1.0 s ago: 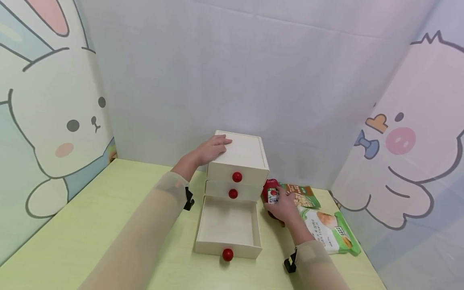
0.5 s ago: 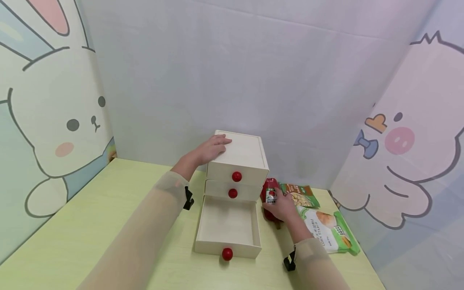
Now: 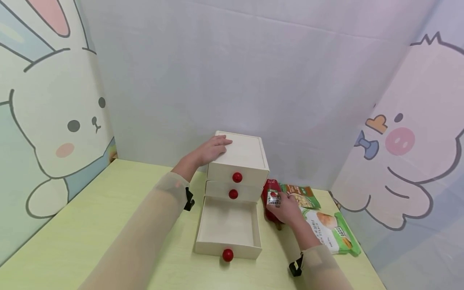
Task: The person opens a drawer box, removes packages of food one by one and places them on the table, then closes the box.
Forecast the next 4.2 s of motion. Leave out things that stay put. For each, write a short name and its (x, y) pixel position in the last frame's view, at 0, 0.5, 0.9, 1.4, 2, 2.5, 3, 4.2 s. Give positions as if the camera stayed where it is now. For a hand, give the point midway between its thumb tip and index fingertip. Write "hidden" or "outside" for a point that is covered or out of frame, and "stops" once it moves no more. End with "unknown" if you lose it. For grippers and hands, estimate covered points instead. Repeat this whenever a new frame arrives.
cream drawer with red knob: (228, 232) (228, 232) (228, 232) (228, 232) (228, 232) (228, 231) (228, 226) (228, 213)
right hand: (275, 201) (270, 200) (247, 224) (230, 258) (222, 267) (222, 265) (222, 255) (225, 231)

